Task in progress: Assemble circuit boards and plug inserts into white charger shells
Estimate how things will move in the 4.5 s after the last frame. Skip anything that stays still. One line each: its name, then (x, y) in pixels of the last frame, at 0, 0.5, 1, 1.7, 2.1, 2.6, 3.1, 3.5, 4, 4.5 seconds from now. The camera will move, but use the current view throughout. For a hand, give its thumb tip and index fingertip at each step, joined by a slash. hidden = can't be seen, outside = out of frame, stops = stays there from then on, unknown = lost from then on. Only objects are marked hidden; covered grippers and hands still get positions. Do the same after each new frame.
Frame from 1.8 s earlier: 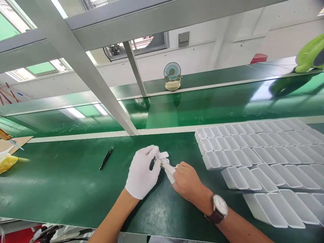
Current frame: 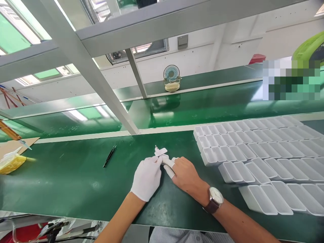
white charger shell with plug insert: (162, 157) (163, 157) (161, 164) (165, 169) (165, 169) (161, 166) (162, 167) (163, 160) (160, 164) (161, 164)
left hand: (156, 166)/(164, 161) (161, 167)/(152, 154) (161, 171)/(154, 155) (165, 175)/(163, 161) (166, 175)/(162, 160) (162, 172)/(154, 156) (163, 173)/(155, 157) (160, 167)/(154, 153) (156, 163)/(153, 159) (157, 166)/(154, 154)
right hand: (170, 167)/(172, 171) (168, 161)/(164, 153) (166, 163)/(160, 163) (166, 166)/(160, 161) (166, 166)/(159, 163) (163, 164)/(157, 170) (164, 164)/(157, 168) (169, 166)/(164, 158) (166, 173)/(160, 164) (166, 172)/(164, 170)

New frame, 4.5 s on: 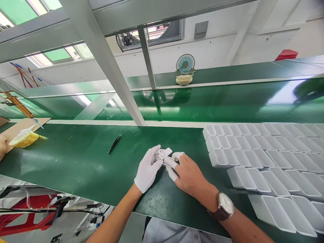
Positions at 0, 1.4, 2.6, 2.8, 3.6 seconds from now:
white charger shell with plug insert: (167, 159) (158, 162) (164, 159) (164, 159) (161, 157)
right hand: (170, 167)/(168, 165) (178, 175)/(182, 185) (171, 168)/(166, 159) (171, 167)/(167, 160) (175, 170)/(172, 172)

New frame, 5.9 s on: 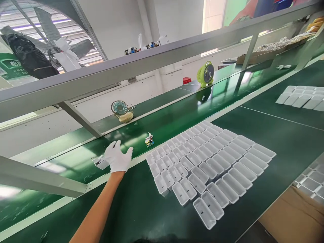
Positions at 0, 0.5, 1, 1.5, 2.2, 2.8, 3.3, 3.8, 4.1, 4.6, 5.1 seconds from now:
white charger shell with plug insert: (102, 163) outside stops
circuit board with plug insert: (149, 140) (140, 143) (132, 182) (130, 188) (128, 191) (124, 201) (128, 203) (127, 208) (128, 208) (113, 218) (112, 221)
white charger shell: (160, 185) (160, 185) (160, 185) (163, 185) (101, 210) (111, 213) (111, 214) (112, 216) (109, 220) (116, 217) (116, 218)
left hand: (131, 147)/(120, 141) (146, 146)/(138, 142) (137, 185)/(129, 172) (164, 203)/(163, 200) (104, 210)/(105, 225) (112, 216)/(101, 202) (116, 218)/(107, 198) (118, 226)/(108, 198) (109, 238)/(101, 198) (116, 227)/(111, 201) (115, 230)/(111, 203)

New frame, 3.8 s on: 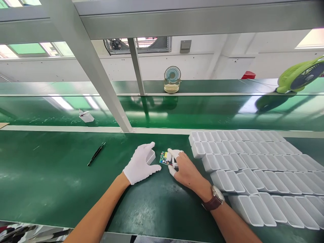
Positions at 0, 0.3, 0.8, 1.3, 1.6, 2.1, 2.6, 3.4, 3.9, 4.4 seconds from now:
circuit board with plug insert: (167, 159) (167, 159) (164, 159) (161, 161) (161, 162) (161, 162) (161, 162) (156, 161) (153, 160) (153, 162)
white charger shell: (150, 157) (149, 158) (153, 159) (154, 160) (154, 162) (155, 162) (155, 162) (154, 162) (153, 162) (158, 166)
left hand: (157, 165)/(153, 144) (151, 169)/(149, 140) (154, 166)/(157, 146) (153, 167)/(157, 148) (154, 167)/(159, 148) stops
right hand: (172, 164)/(169, 149) (173, 164)/(169, 150) (170, 167)/(168, 150) (169, 170)/(166, 154) (168, 170)/(165, 154) (168, 170)/(165, 154) (169, 170)/(164, 154) (165, 170)/(164, 154) (164, 172)/(161, 155) (163, 172)/(158, 162)

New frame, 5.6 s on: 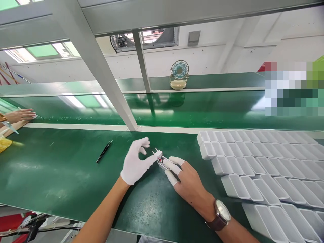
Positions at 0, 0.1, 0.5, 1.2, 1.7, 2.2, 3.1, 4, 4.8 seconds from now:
white charger shell: (164, 164) (164, 164) (165, 162) (166, 162) (166, 165) (165, 163) (168, 171) (167, 164) (168, 163)
left hand: (154, 156)/(148, 140) (153, 159)/(156, 156) (155, 172)/(163, 168) (156, 173)/(163, 168) (156, 172)/(164, 169) (156, 171)/(163, 172) (167, 177)/(163, 157) (170, 177)/(169, 166) (167, 171)/(167, 169)
right hand: (170, 171)/(165, 161) (169, 171)/(165, 161) (174, 173)/(168, 176) (176, 176)/(174, 188) (168, 172)/(166, 159) (170, 172)/(165, 164) (171, 167)/(165, 161) (172, 168)/(167, 160) (176, 173)/(166, 166)

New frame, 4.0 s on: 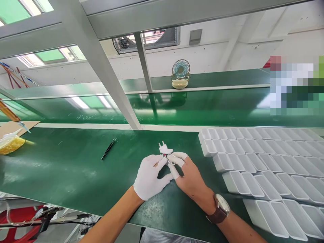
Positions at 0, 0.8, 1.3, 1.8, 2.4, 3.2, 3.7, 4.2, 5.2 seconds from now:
white charger shell: (169, 160) (170, 159) (168, 160) (166, 162) (166, 163) (167, 166) (166, 166) (164, 163) (167, 166)
left hand: (172, 173)/(170, 162) (168, 167)/(168, 166) (164, 165)/(167, 163) (149, 160)/(151, 152) (157, 163)/(156, 154) (167, 173)/(163, 152) (164, 172)/(162, 154) (160, 165)/(159, 156) (167, 177)/(162, 156)
right hand: (173, 164)/(168, 156) (177, 169)/(168, 162) (172, 165)/(167, 155) (170, 165)/(166, 157) (169, 166)/(166, 155) (170, 161)/(162, 160) (171, 160)/(163, 161) (169, 165)/(168, 155) (173, 160)/(165, 159)

